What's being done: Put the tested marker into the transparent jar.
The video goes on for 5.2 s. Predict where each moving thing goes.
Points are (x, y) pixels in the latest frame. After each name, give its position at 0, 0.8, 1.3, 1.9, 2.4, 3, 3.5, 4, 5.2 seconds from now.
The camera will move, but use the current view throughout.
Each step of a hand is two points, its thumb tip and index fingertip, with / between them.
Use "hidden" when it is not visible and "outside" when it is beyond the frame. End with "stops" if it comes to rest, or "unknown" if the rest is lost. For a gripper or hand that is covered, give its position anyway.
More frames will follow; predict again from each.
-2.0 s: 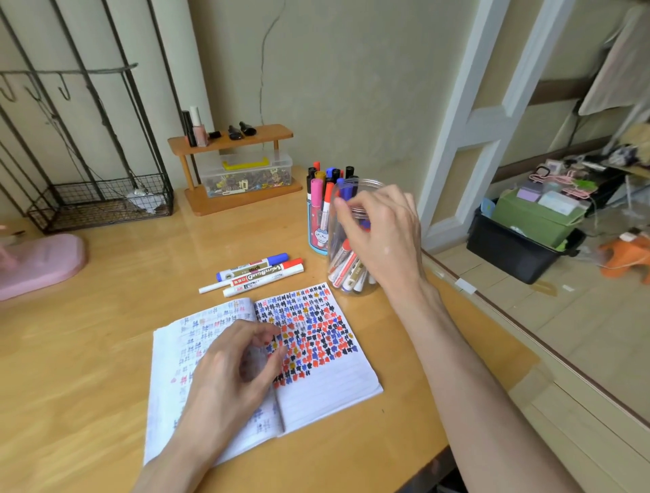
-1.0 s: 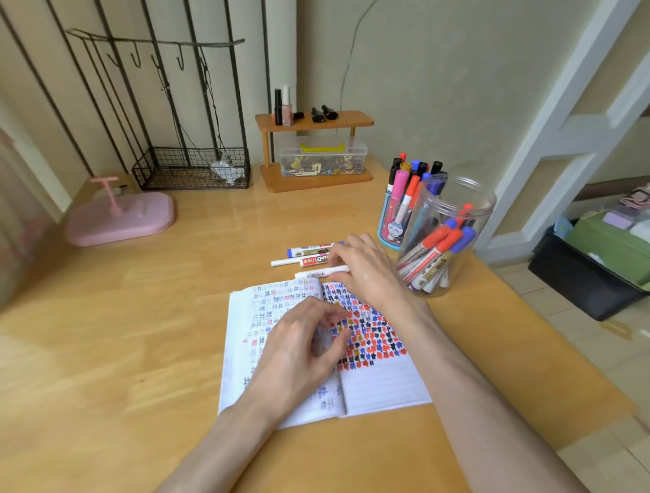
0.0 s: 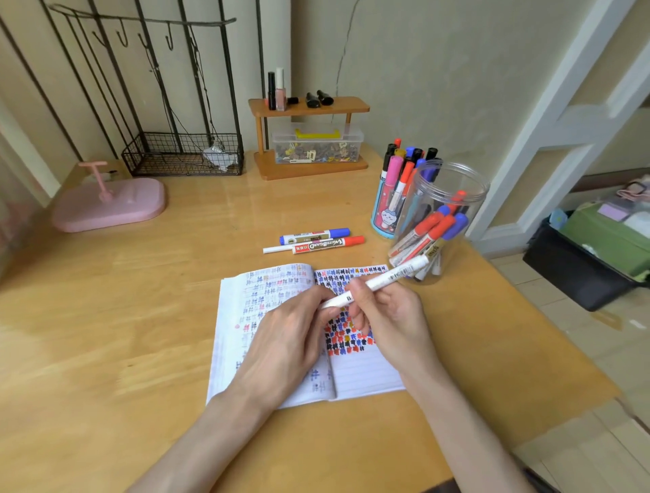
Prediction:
thick white marker: (372, 285) (388, 298) (386, 300) (384, 305) (467, 279) (418, 314) (412, 315) (418, 314) (403, 322)
left hand: (332, 303)/(333, 306) (345, 314)/(352, 326) (349, 315)/(348, 332) (362, 331)/(352, 337) (332, 307)/(323, 327) (334, 312)/(328, 322) (337, 314)/(339, 312) (341, 322)/(342, 309) (346, 325)/(350, 319)
right hand: (354, 283)/(352, 302) (364, 294)/(361, 315) (362, 297)/(360, 323) (360, 301)/(360, 326) (439, 273)/(432, 287) (386, 316)/(389, 335) (380, 320)/(385, 337) (384, 318)/(388, 334) (390, 316)/(371, 317)

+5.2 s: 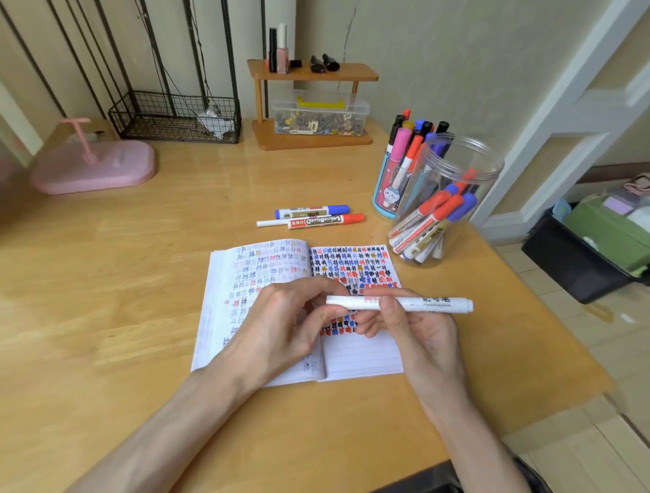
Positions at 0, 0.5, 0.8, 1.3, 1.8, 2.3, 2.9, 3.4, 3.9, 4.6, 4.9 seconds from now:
thick white marker: (400, 304) (403, 297) (524, 340) outside outside hidden hidden hidden hidden hidden hidden
red-capped whiteboard marker: (326, 221) (326, 221) (326, 221) (326, 221) (326, 221) (326, 221) (326, 221) (327, 231) (336, 245) (385, 268) (418, 254)
left hand: (340, 304)/(345, 299) (352, 322)/(353, 302) (358, 316)/(349, 335) (509, 389)/(511, 386) (542, 391)/(538, 388) (364, 306)/(375, 307) (307, 273)/(311, 299) (297, 267)/(306, 284) (318, 276)/(318, 277) (345, 294)/(353, 317) (311, 268)/(318, 291)
right hand: (387, 297)/(367, 298) (438, 283)/(419, 285) (568, 325)/(538, 326) outside outside (490, 283)/(489, 282) (331, 243)/(331, 225) (320, 231)/(322, 218) (337, 240)/(336, 252) (360, 269)/(354, 280) (392, 257)/(386, 274)

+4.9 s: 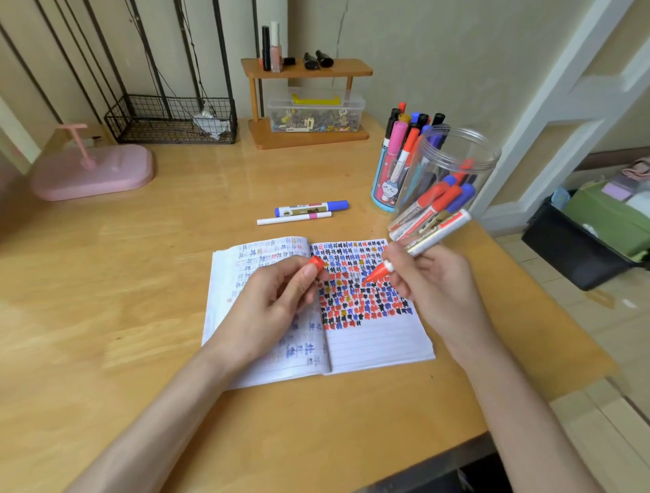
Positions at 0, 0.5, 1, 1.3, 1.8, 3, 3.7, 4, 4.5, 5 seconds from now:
red-capped whiteboard marker: (418, 246) (413, 289) (411, 289) (409, 289) (409, 289) (375, 281) (374, 284) (358, 264) (409, 223) (484, 134)
left hand: (313, 263)/(321, 286) (320, 277)/(321, 299) (322, 281)/(324, 300) (323, 281)/(324, 300) (323, 281)/(321, 300) (327, 295)/(332, 284) (330, 297)/(339, 288) (327, 285)/(328, 278) (364, 300)/(367, 287) (372, 277)/(381, 268)
right hand: (393, 250)/(388, 266) (380, 295)/(384, 300) (376, 299)/(381, 302) (375, 303)/(380, 306) (376, 302)/(380, 306) (365, 280)/(357, 280) (380, 272)/(357, 286) (383, 274)/(414, 236) (416, 228)/(426, 219) (517, 123)/(521, 120)

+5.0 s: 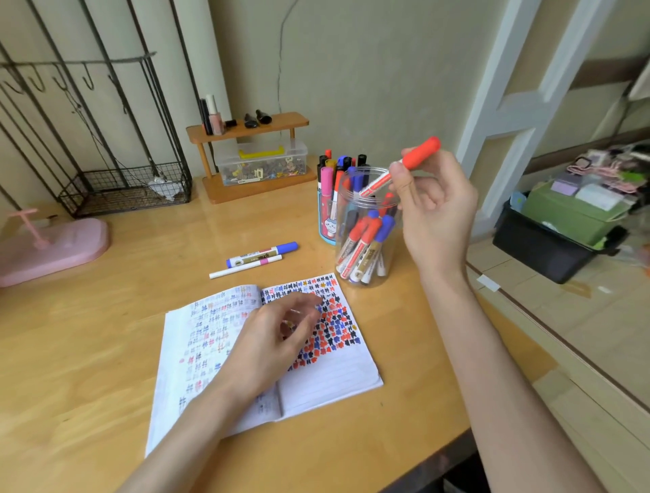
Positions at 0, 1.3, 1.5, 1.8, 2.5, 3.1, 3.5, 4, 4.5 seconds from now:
thin white pen with pink band: (246, 266) (246, 266) (246, 266) (241, 267) (258, 247) (302, 290) (353, 312) (350, 325) (350, 326)
left hand: (313, 314)/(322, 304) (256, 320)/(270, 310) (247, 319)/(260, 309) (246, 320)/(260, 311) (256, 316)/(251, 296) (259, 324)/(257, 346) (272, 334)/(275, 336) (274, 339)/(275, 338) (272, 340)/(279, 332)
right hand: (398, 165)/(403, 162) (292, 229)/(290, 223) (264, 267)/(260, 256) (258, 270)/(253, 256) (255, 257)/(259, 268) (285, 294)/(285, 310) (329, 321)/(332, 333) (324, 337)/(329, 349) (323, 338)/(330, 352)

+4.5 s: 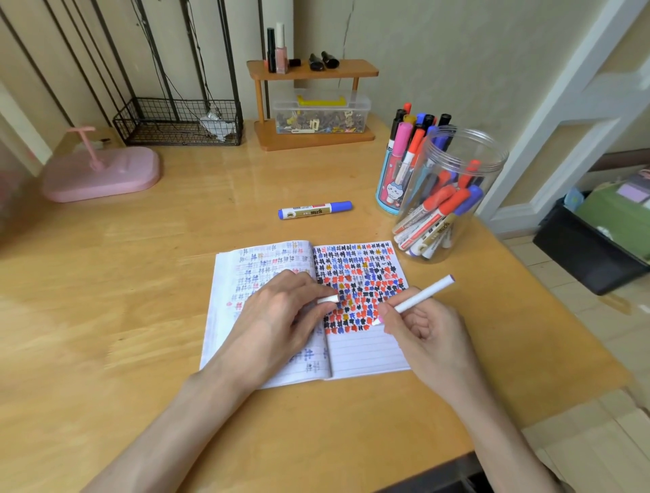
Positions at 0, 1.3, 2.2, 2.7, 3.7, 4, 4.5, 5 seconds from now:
thin white pen with pink band: (414, 300) (376, 292) (534, 320) outside hidden hidden hidden hidden
blue-capped whiteboard marker: (316, 209) (316, 209) (316, 209) (316, 209) (316, 209) (316, 209) (316, 216) (337, 229)
left hand: (330, 300)/(334, 293) (328, 303)/(330, 298) (422, 342)/(435, 334) (523, 363)/(539, 365) (353, 303)/(367, 297) (326, 277)/(339, 270) (312, 272)/(314, 254) (327, 269)/(322, 258)
right hand: (382, 307)/(388, 322) (359, 294)/(357, 296) (567, 300)/(543, 313) outside (377, 261)/(378, 256) (335, 243)/(337, 235) (314, 221)/(314, 200) (328, 225)/(331, 237)

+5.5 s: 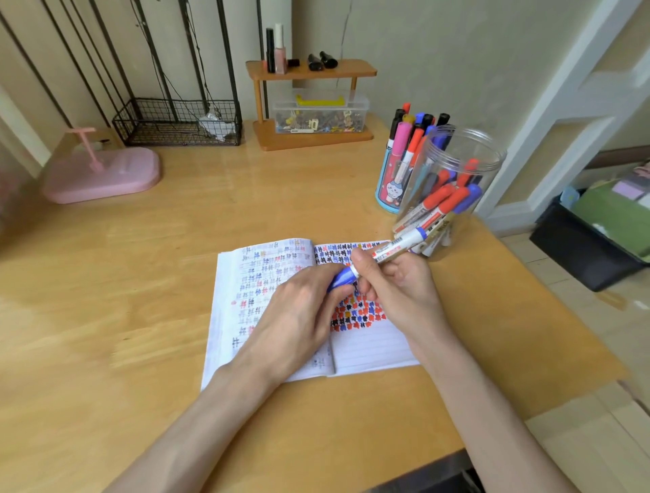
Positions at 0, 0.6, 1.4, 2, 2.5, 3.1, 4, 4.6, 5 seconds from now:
blue-capped whiteboard marker: (380, 257) (394, 269) (397, 269) (389, 269) (374, 265) (383, 267) (386, 268) stops
left hand: (348, 282)/(343, 287) (348, 289)/(365, 312) (353, 287)/(365, 309) (351, 285)/(354, 297) (350, 288)/(349, 287) (355, 284)/(351, 304) (359, 292)/(354, 298) (351, 287)/(360, 313) (361, 296)/(345, 289)
right hand: (356, 251)/(365, 290) (370, 269)/(366, 282) (375, 269)/(369, 280) (366, 262)/(370, 295) (360, 261)/(361, 286) (365, 262)/(366, 290) (362, 258)/(374, 302) (367, 265)/(365, 292) (369, 258)/(379, 296)

